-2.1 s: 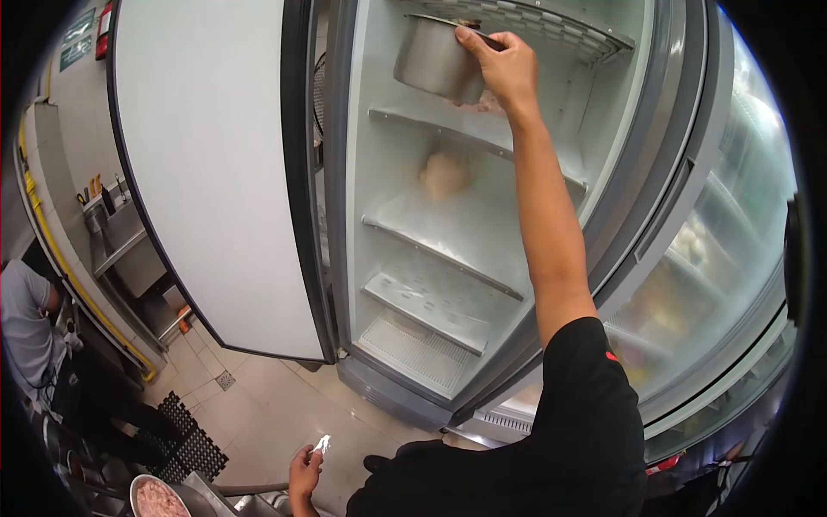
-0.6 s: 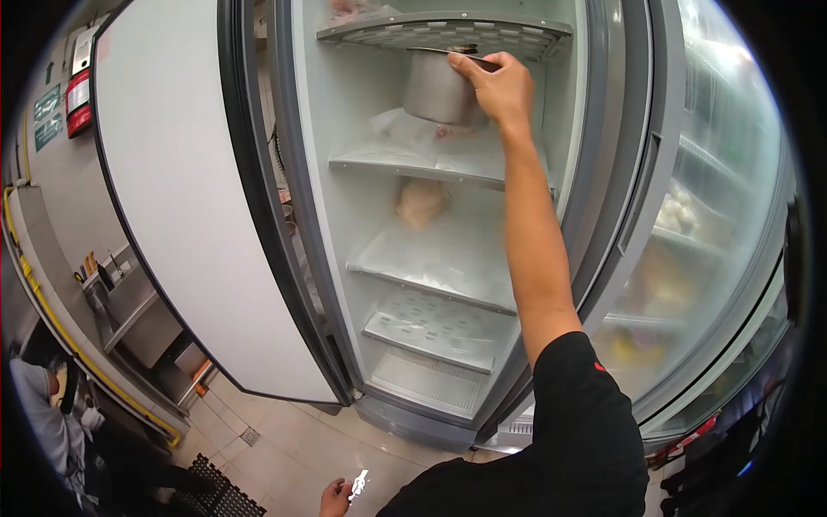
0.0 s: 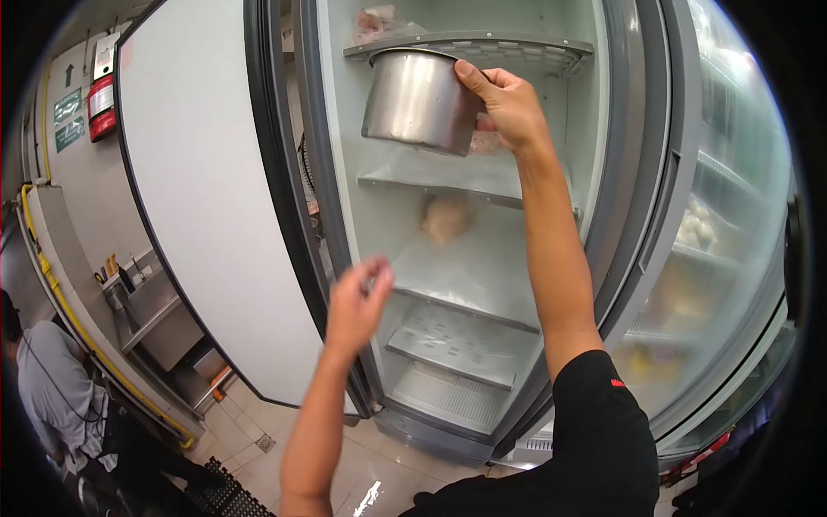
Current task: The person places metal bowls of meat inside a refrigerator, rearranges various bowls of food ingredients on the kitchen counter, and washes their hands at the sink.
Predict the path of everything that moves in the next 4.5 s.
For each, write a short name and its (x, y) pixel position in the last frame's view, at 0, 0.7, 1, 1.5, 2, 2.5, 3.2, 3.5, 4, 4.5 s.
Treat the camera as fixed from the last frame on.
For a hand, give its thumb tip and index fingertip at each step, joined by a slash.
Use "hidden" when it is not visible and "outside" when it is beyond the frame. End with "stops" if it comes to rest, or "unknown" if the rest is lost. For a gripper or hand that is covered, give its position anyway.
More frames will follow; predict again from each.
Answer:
steel pot of bony meat pieces: (420, 101) (457, 130) (432, 131) (400, 147) (392, 150) stops
large steel pot of raw chicken pieces: outside outside outside outside outside outside outside outside (413, 247) (496, 151)
left hand: (393, 281)/(384, 266) (369, 154)/(382, 132) (370, 152)/(366, 146) (381, 183)/(377, 168) (383, 369)/(367, 353) outside outside outside (380, 280)/(335, 222) (461, 118)/(461, 128)
right hand: (461, 67)/(469, 85) (468, 107)/(492, 115) (441, 109)/(464, 114) (401, 137)/(423, 126) (428, 214)/(420, 187) outside outside (232, 501)/(240, 498) (477, 189)/(483, 212) (555, 107)/(553, 122)

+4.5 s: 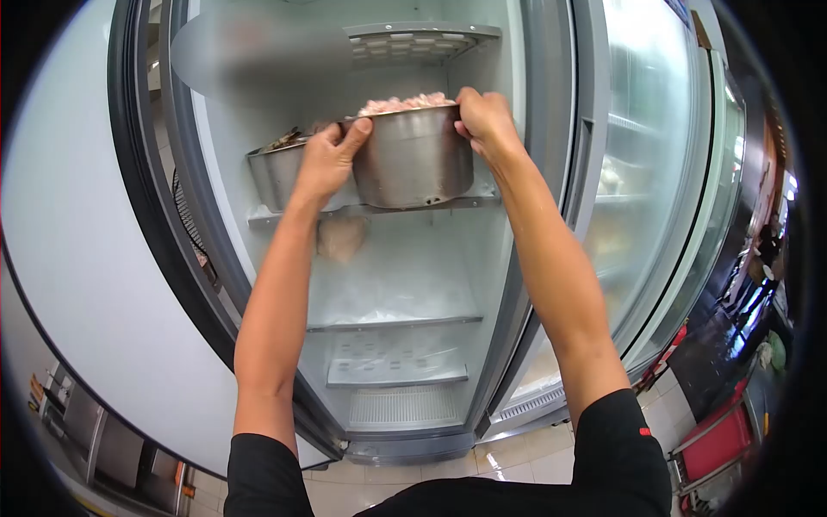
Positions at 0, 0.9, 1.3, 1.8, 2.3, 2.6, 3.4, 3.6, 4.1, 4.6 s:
large steel pot of raw chicken pieces: (412, 153) (386, 145) (389, 138) (187, 333) hidden hidden hidden hidden hidden hidden
refrigerator door: (97, 258) (97, 258) (97, 258) (97, 258) (201, 420) (231, 447) (209, 504) (286, 499) (385, 409) (374, 291)
left hand: (369, 123)/(362, 135) (407, 218)/(383, 210) (406, 223)/(380, 205) (344, 470)/(339, 469) outside outside outside outside outside outside
right hand: (465, 96)/(461, 111) (390, 121)/(404, 117) (392, 125)/(390, 117) (244, 447)/(221, 433) (161, 477)/(151, 466) (161, 455)/(155, 438) outside outside outside (464, 442)/(465, 442)

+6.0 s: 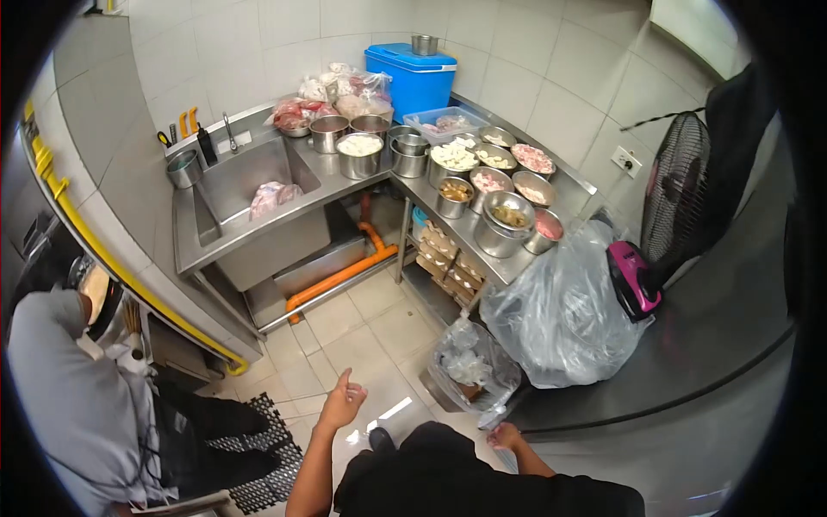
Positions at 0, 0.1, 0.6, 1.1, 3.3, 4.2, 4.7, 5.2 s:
steel pot of pale sliced meat: (532, 190) (532, 190) (532, 190) (532, 190) (532, 190) (555, 195) (563, 187) (563, 187)
left hand: (365, 393)/(348, 370) (341, 355)/(321, 333) (233, 206)/(240, 210) (234, 159)/(238, 163) unknown
right hand: (489, 434)/(491, 436) (468, 413)/(466, 414) (354, 271)/(361, 272) (332, 185)/(333, 181) unknown

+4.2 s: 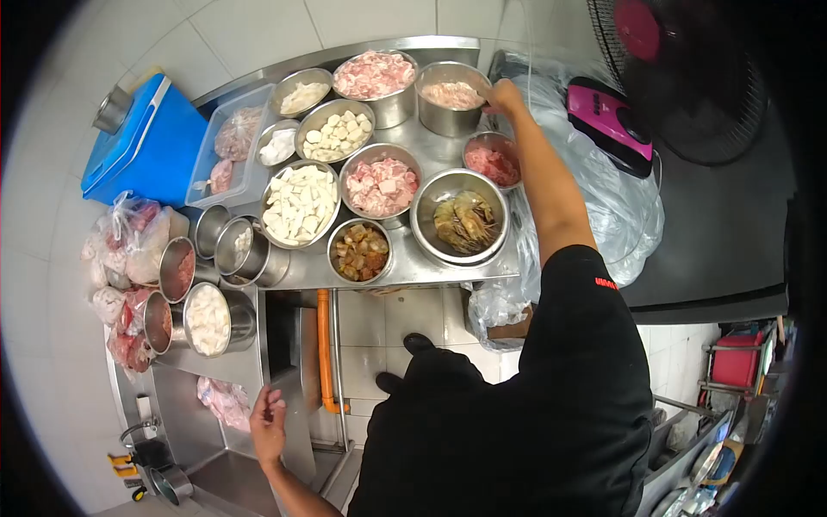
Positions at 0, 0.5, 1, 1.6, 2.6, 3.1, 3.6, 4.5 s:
small steel pot of pink minced meat: (491, 162) (491, 162) (489, 159) (583, 155) (218, 466) (200, 493) (199, 492) (187, 491)
steel pot of pale sliced meat: (452, 98) (460, 77) stops
left hand: (279, 403)/(264, 386) (351, 349)/(346, 327) (438, 368)/(436, 336) (509, 246)/(514, 246) (223, 485)/(214, 477) (190, 503)/(195, 505) (196, 503)/(203, 505) (175, 491)/(178, 506)
right hand: (486, 92)/(495, 96) (537, 220)/(527, 231) (510, 165)/(515, 176) (619, 174)/(613, 162) (219, 453)/(218, 444) (194, 488)/(184, 483) (206, 496)/(194, 489) (195, 503)/(191, 501)

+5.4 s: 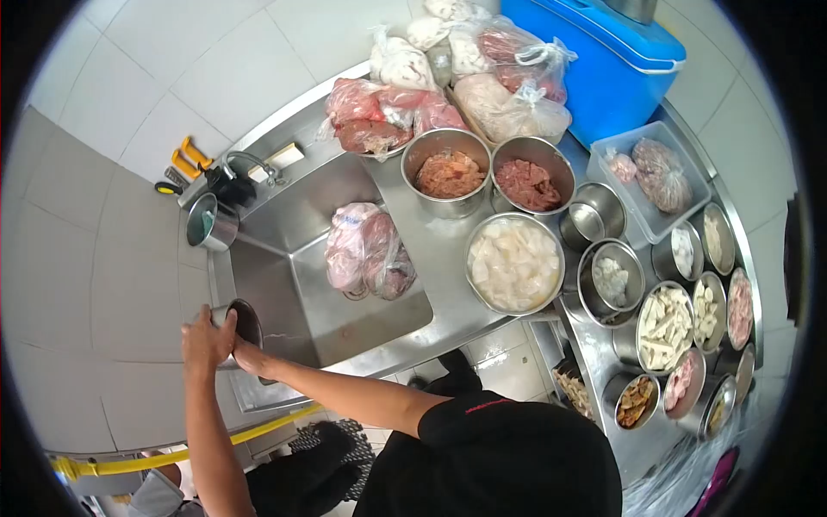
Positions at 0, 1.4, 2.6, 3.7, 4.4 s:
small steel pot of pink minced meat: (236, 330) (652, 468) (697, 441) stops
small steel pot of brown fried pieces: (632, 401) (632, 401) (663, 439) (659, 426) (659, 426)
large steel pot of white strips: (660, 328) (660, 328) (660, 328) (632, 376) (628, 382)
left hand: (234, 315)/(204, 306) (511, 443)/(513, 427) (616, 465)/(632, 436) (640, 421)/(682, 366) (627, 445)/(668, 415)
right hand: (220, 335)/(217, 321) (645, 487)/(637, 484) (659, 475)/(649, 456) (637, 419)/(637, 426) (635, 425)/(638, 432)

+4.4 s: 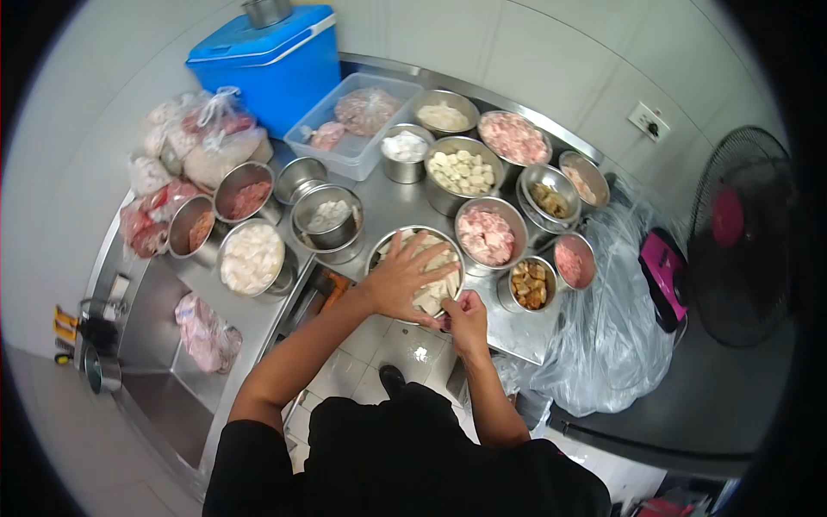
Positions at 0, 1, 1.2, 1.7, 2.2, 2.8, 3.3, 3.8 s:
large steel pot of white strips: (416, 274) (411, 212) (408, 223) (402, 244) (403, 244) (385, 253) (146, 323) (127, 350)
left hand: (437, 319)/(455, 265) (424, 242)/(426, 194) (425, 257)/(422, 207) (424, 271)/(417, 221) (427, 282)/(444, 237) (393, 286)/(387, 240) (129, 353)/(108, 341) (124, 387)/(118, 385)
right hand: (444, 299)/(455, 303) (494, 186)/(494, 190) (490, 167)/(504, 169) (497, 174)/(502, 173) (442, 266)/(440, 269) (422, 255)/(422, 248) (114, 346)/(112, 341) (115, 396)/(110, 390)

